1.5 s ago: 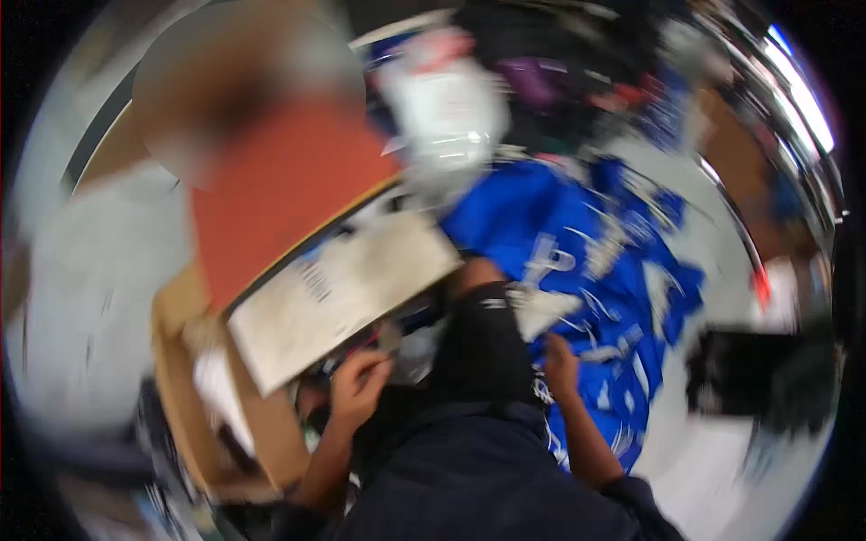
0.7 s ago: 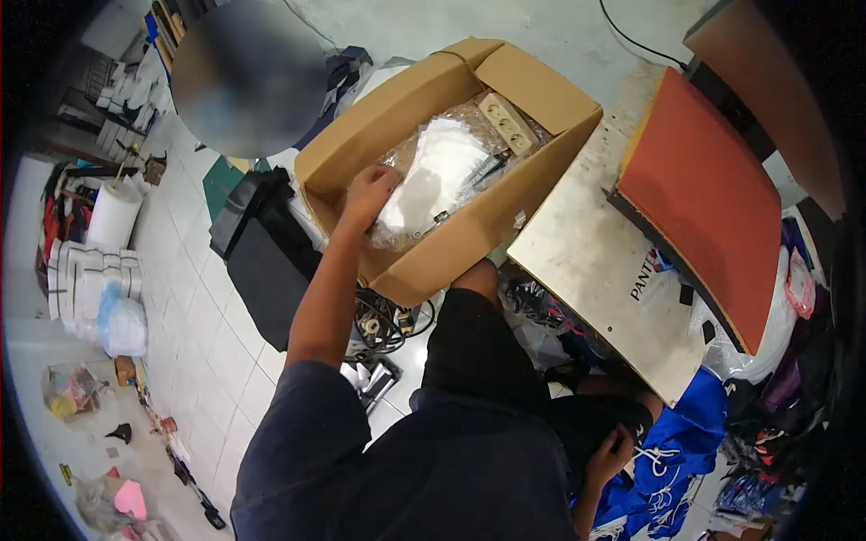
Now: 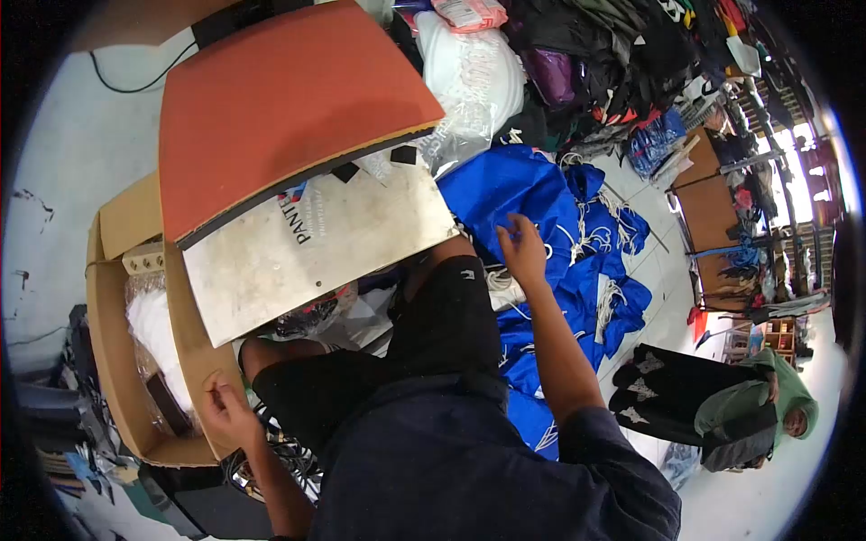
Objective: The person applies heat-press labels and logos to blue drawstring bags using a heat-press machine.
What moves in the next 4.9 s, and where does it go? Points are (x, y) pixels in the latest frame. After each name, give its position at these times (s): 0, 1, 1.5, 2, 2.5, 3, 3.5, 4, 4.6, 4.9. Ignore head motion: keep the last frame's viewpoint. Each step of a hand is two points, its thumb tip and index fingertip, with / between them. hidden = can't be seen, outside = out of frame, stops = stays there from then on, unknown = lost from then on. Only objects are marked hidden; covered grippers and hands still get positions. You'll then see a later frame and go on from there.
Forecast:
blue drawstring bag: (503, 192) (642, 181) (694, 143) (739, 178) (404, 189) (369, 357) (306, 382) (112, 459) (153, 474) (194, 433)
blue drawstring bag: hidden hidden (546, 225) (546, 225) (546, 225) (554, 206) (604, 187) (569, 194) (591, 209) (591, 209)
left hand: (216, 380)/(218, 374) (401, 239)/(401, 231) (611, 228)/(595, 186) (619, 197)/(571, 142) (492, 158)/(501, 143) (389, 241)/(395, 221) (346, 318)/(347, 288) (333, 368)/(325, 333) (319, 402)/(303, 367) (286, 471)/(264, 438)
right hand: (497, 231)/(510, 219) (743, 151)/(733, 143) unknown

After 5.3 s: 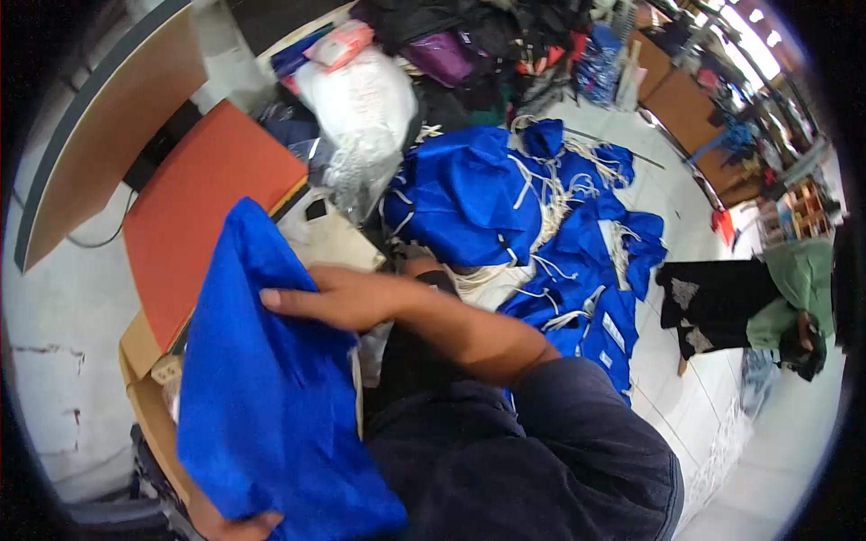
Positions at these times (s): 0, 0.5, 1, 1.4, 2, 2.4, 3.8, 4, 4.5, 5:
blue drawstring bag: (271, 392) (260, 433) (253, 384) (144, 330) (227, 247) (217, 229) (178, 259) (184, 248) (215, 228) (206, 229)
left hand: (296, 464)/(283, 438) (265, 449)/(198, 335) (193, 466)/(183, 457) (59, 385)/(69, 371) (111, 240)/(110, 245) (125, 235)/(123, 240) (134, 327)/(132, 323) (123, 290)/(129, 295) (131, 237)/(128, 239) (113, 222)/(112, 216)
right hand: (270, 299)/(275, 306) (305, 448)/(275, 417) (375, 230)/(350, 204) (231, 82)/(235, 84) (234, 100)/(240, 93) (223, 107)/(228, 100) (253, 165)/(267, 174) (222, 144)/(247, 150) (214, 121)/(223, 113) (204, 118)/(204, 109)

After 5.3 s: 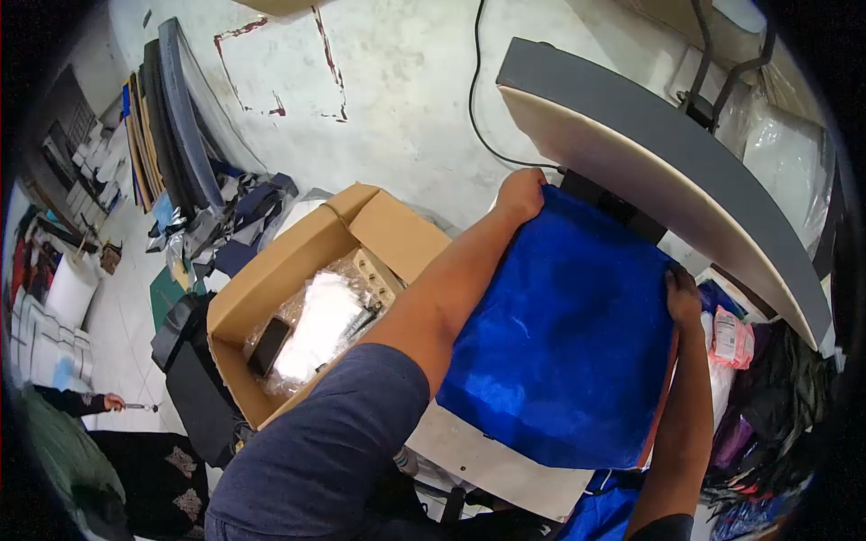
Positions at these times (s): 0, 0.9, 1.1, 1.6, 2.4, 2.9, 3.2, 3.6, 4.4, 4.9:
left hand: (537, 186)/(541, 182) (529, 181)/(517, 191) (524, 194)/(505, 196) (533, 222)/(523, 223) (435, 345)/(433, 336) (433, 377)/(442, 352) (415, 378)/(412, 369) (425, 355)/(422, 348) (540, 210)/(521, 205) (546, 218)/(525, 191)
right hand: (670, 271)/(673, 264) (678, 266)/(672, 270) (688, 293)/(689, 300) (671, 319)/(674, 320) (624, 470)/(636, 456) (639, 477)/(643, 470) (648, 465)/(654, 461) (647, 467)/(651, 465) (677, 273)/(679, 291) (674, 271)/(682, 277)

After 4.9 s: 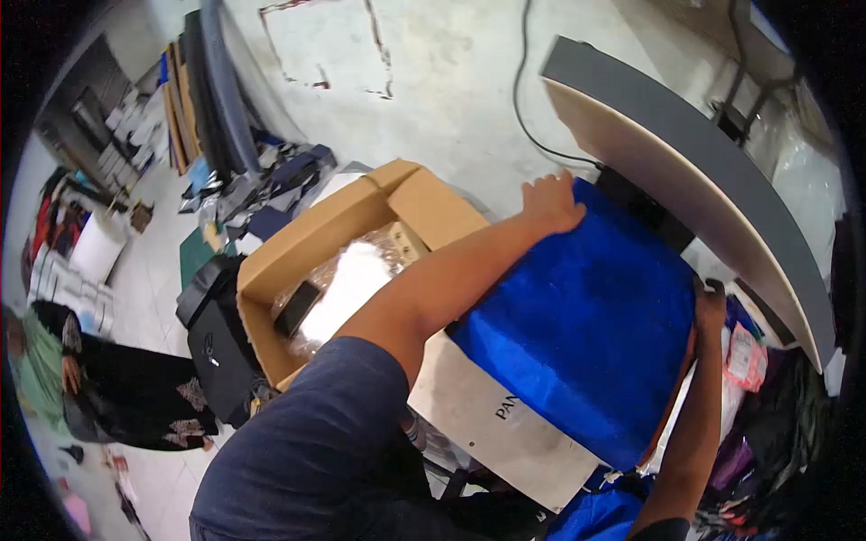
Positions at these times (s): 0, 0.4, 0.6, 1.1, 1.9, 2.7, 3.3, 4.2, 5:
PNM logo transfer sheet: hidden hidden hidden (339, 296) (339, 296) (341, 284) (350, 288) (352, 283) (328, 255)
left hand: (579, 209)/(561, 181) (529, 336)/(522, 281) (517, 332)/(508, 281) (341, 356)/(337, 343) (340, 336)/(330, 315) (356, 319)/(343, 297) (329, 295)/(331, 285) (357, 300)/(348, 281) (337, 271)/(334, 263)
right hand: (697, 278)/(705, 286) (650, 402)/(674, 380) (647, 434)/(673, 412) (514, 521)/(527, 505) (455, 509)/(458, 497) (440, 490)/(446, 483) (453, 475)/(456, 467) (494, 490)/(497, 485) (478, 377)/(480, 357)

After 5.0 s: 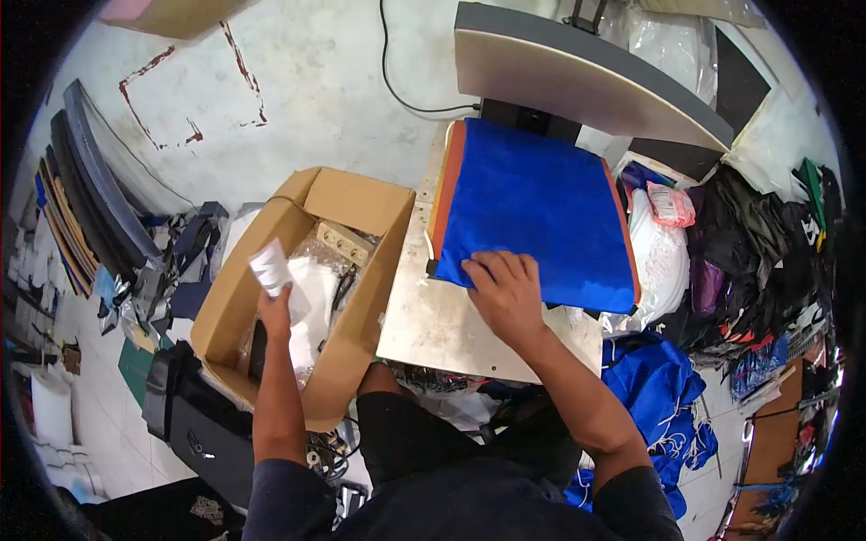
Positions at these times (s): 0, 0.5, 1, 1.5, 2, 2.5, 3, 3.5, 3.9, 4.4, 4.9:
PNM logo transfer sheet: (275, 275) (289, 259) (526, 243) (549, 288) (575, 191) (554, 198) (553, 190) (558, 193) (550, 190) stops
left hand: (290, 285)/(283, 280) (280, 251)/(273, 242) (531, 242)/(526, 223) (556, 276)/(551, 266) (471, 263)/(435, 240) (430, 268)/(414, 273) (484, 181)/(476, 162) (452, 158)/(428, 152) (453, 154)/(449, 157) (454, 156)/(444, 156) (451, 151)/(448, 150)
right hand: (476, 286)/(470, 266) (472, 312)/(476, 271) (549, 327)/(566, 288) (611, 260)/(610, 242) (626, 201)/(623, 199) (593, 204)/(608, 174) (594, 201)/(618, 161) (606, 207)/(632, 181) (610, 213)/(632, 174) (639, 226)/(647, 226) unknown

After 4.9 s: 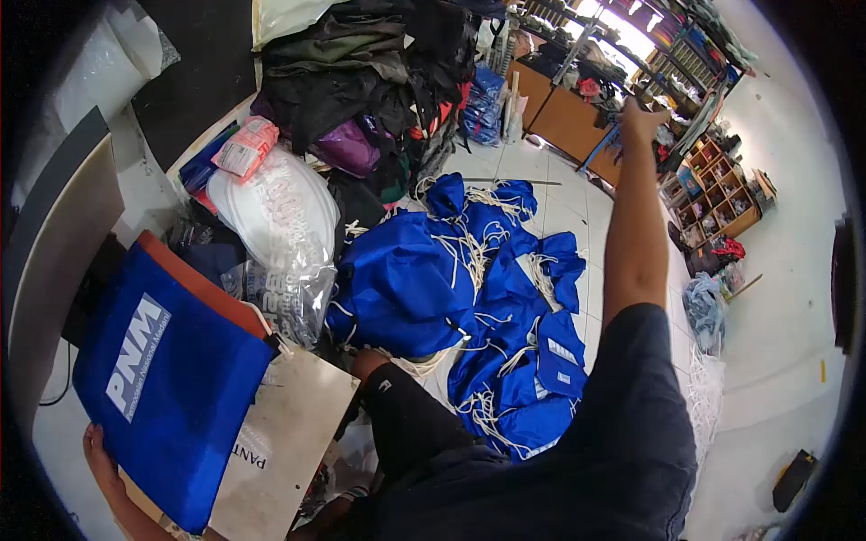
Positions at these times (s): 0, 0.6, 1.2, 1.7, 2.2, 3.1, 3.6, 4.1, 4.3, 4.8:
left hand: (96, 425)/(96, 418) (104, 425)/(95, 424) (143, 433)/(117, 419) (139, 435)/(115, 420) (141, 445)/(120, 428) (139, 447)/(121, 429) (143, 448)/(125, 428) outside outside outside
right hand: (623, 98)/(663, 113) (290, 184)/(287, 167) (164, 370)/(150, 337) (166, 360)/(156, 322) (165, 360)/(155, 325) (169, 355)/(159, 322) (166, 353)/(160, 319) (188, 305)/(179, 276) (308, 274)/(298, 253) (408, 453)/(395, 429)

